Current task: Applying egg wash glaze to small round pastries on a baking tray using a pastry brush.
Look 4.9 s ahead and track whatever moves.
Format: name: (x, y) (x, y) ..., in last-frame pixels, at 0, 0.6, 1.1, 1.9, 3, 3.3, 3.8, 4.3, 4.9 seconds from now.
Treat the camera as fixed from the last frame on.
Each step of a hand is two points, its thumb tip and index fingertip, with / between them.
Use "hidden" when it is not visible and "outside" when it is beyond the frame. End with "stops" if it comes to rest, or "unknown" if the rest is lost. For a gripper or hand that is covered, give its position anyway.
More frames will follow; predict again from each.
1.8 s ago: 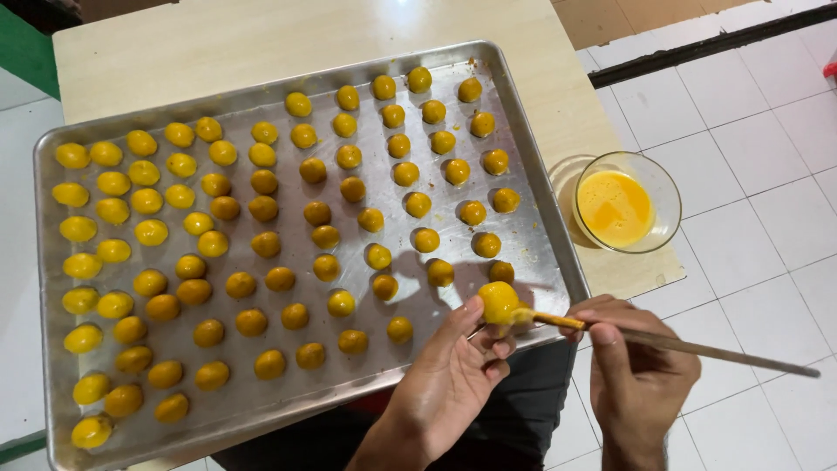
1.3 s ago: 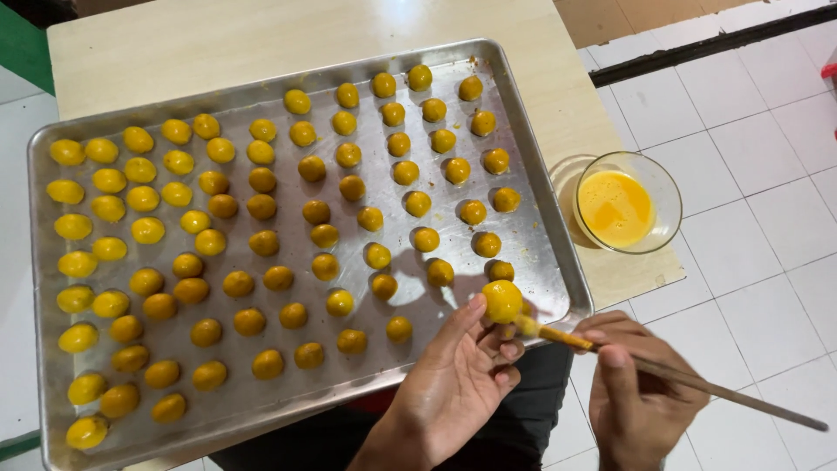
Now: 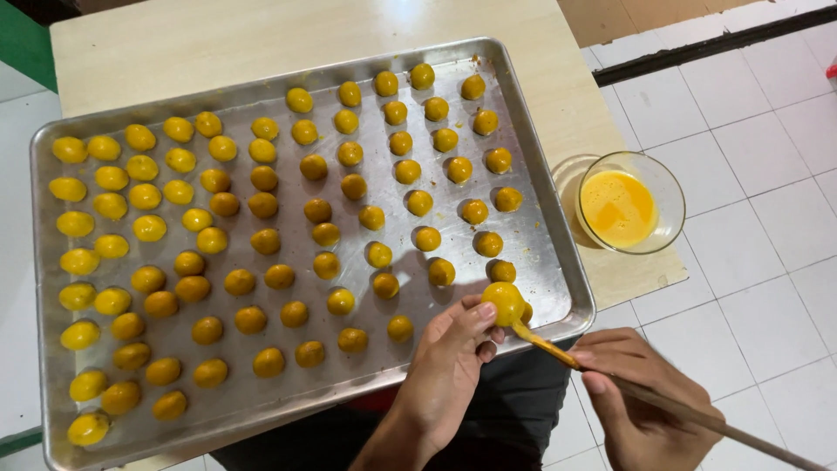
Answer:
thin wooden pastry brush: (662, 402) (630, 382) (592, 399) (650, 392) (710, 267) (705, 269) (704, 276) (696, 338) (610, 365)
round yellow glazed pastry: (502, 304) (496, 295) (495, 291) (507, 303) (489, 277) stops
left hand: (488, 310)/(492, 300) (480, 300)/(488, 297) (480, 294)/(483, 294) (494, 306)/(504, 304) (479, 283)/(481, 276) (474, 284)/(480, 276) (477, 281)/(481, 275) (474, 275)/(484, 277) (473, 275)/(488, 269)
right hand: (585, 370)/(580, 359) (583, 350)/(582, 334) (549, 363)/(547, 353) (602, 362)/(593, 345) (661, 232)/(653, 219) (663, 238)/(659, 222) (654, 242)/(658, 227) (646, 282)/(644, 273) (558, 335)/(559, 320)

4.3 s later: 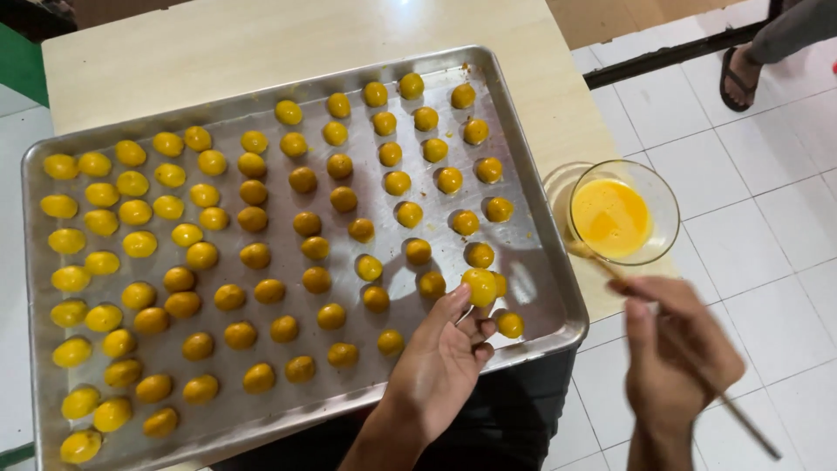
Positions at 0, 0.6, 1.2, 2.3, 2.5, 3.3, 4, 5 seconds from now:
thin wooden pastry brush: (687, 356) (597, 385) (616, 385) (592, 406) (613, 395) (633, 393) (645, 388) (627, 384)
round yellow glazed pastry: (479, 288) (478, 291) (477, 296) (480, 303) (482, 306) (476, 313) (460, 339) (455, 331)
left hand: (462, 289)/(474, 290) (461, 290)/(478, 282) (458, 297)/(475, 287) (460, 299)/(487, 298) (461, 305)/(484, 289) (476, 328)/(472, 301) (462, 353)/(459, 329) (435, 334)/(439, 315)
right hand: (636, 297)/(635, 287) (545, 353)/(545, 337) (561, 349)/(562, 332) (546, 380)/(543, 364) (576, 374)/(576, 350) (588, 368)/(581, 347) (597, 353)/(590, 345) (567, 352)/(558, 342)

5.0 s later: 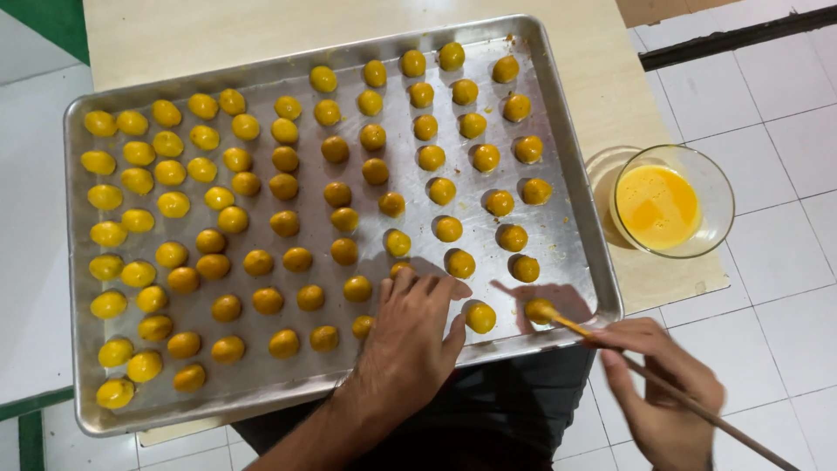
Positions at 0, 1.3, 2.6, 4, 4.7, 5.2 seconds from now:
thin wooden pastry brush: (667, 387) (573, 375) (636, 315) (712, 375) (762, 279) (781, 277)
left hand: (463, 320)/(467, 300) (434, 301)/(463, 280) (479, 305)/(479, 273) (569, 306)/(573, 294) (457, 295)/(451, 267) (433, 304)/(439, 278)
right hand: (603, 348)/(594, 337) (517, 356)/(500, 333) (581, 289)/(577, 269) (663, 332)/(651, 330) (710, 256)/(710, 241) (750, 247)/(753, 240)

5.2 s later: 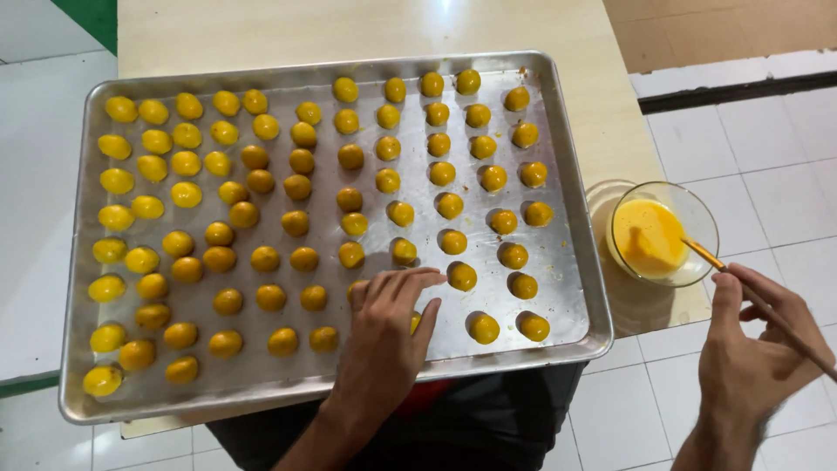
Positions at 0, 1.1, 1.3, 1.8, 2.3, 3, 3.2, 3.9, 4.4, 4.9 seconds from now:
thin wooden pastry brush: (758, 304) (702, 349) (640, 350) (559, 341) (552, 321) (563, 312) (568, 321) (572, 326) (559, 333) (567, 326)
left hand: (438, 306)/(447, 281) (423, 326)/(430, 300) (418, 329)/(420, 306) (416, 327)/(417, 303) (455, 301)/(448, 268) (465, 290)/(455, 263) stops
right hand: (733, 275)/(735, 268) (679, 313)/(680, 301) (600, 309)/(599, 295) (506, 309)/(504, 293) (498, 294)/(494, 281) (507, 289)/(503, 276) (510, 301)/(504, 288) (517, 300)/(513, 286) (507, 308)/(500, 293) (512, 296)/(508, 283)

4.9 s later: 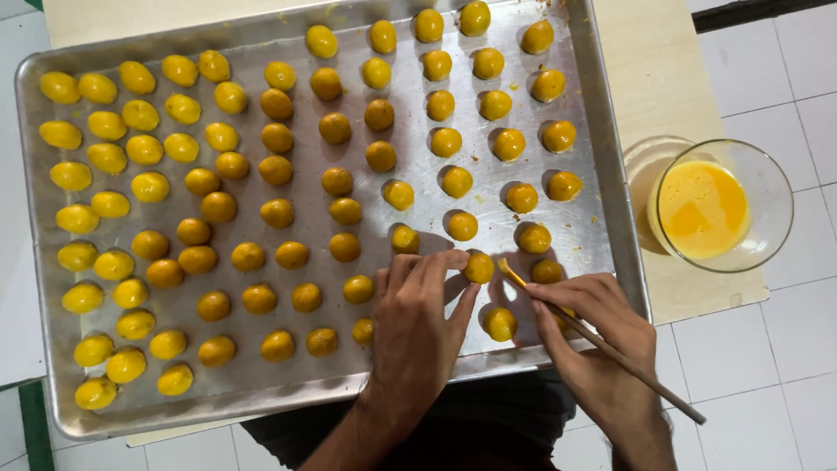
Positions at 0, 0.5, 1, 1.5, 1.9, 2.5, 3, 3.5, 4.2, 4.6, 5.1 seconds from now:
thin wooden pastry brush: (600, 343) (589, 323) (596, 285) (592, 298) (583, 316) (608, 338) (589, 344) (591, 352) (594, 352) (588, 343) (590, 337)
left hand: (479, 288)/(467, 264) (477, 289)/(466, 262) (483, 281)/(465, 260) (481, 283)/(466, 260) (481, 286)/(465, 259) (482, 285)/(466, 262) (482, 285)/(466, 266) (481, 290)/(470, 269) (492, 288)/(494, 248) (489, 292)/(490, 244) (482, 293)/(483, 250)
right hand: (532, 302)/(527, 289) (517, 289)/(513, 280) (520, 266)/(517, 261) (522, 274)/(517, 265) (517, 291)/(509, 279) (541, 306)/(536, 289) (526, 310)/(525, 293) (530, 316)/(526, 303) (532, 312)/(530, 297) (529, 300)/(525, 294) (533, 298)/(533, 284)

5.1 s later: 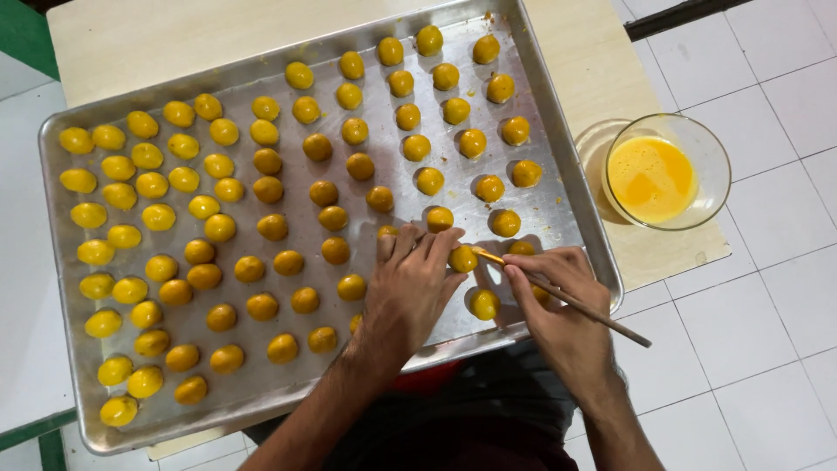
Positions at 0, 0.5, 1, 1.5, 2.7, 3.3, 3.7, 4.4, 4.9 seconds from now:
thin wooden pastry brush: (560, 296) (559, 307) (564, 308) (563, 317) (560, 303) (562, 313) stops
left hand: (465, 276)/(460, 236) (467, 276)/(454, 237) (454, 279)/(464, 241) (461, 280)/(466, 250) (457, 276)/(469, 252) (465, 278)/(457, 245) (444, 271)/(469, 252) (451, 274)/(465, 253) (455, 276)/(470, 257)
right hand: (505, 268)/(504, 256) (508, 283)/(508, 264) (505, 288)/(504, 282) (505, 297)/(501, 283) (512, 290)/(505, 276) (506, 299)/(502, 284) (503, 305)/(498, 293) (509, 291)/(505, 288) (508, 289)/(502, 286)

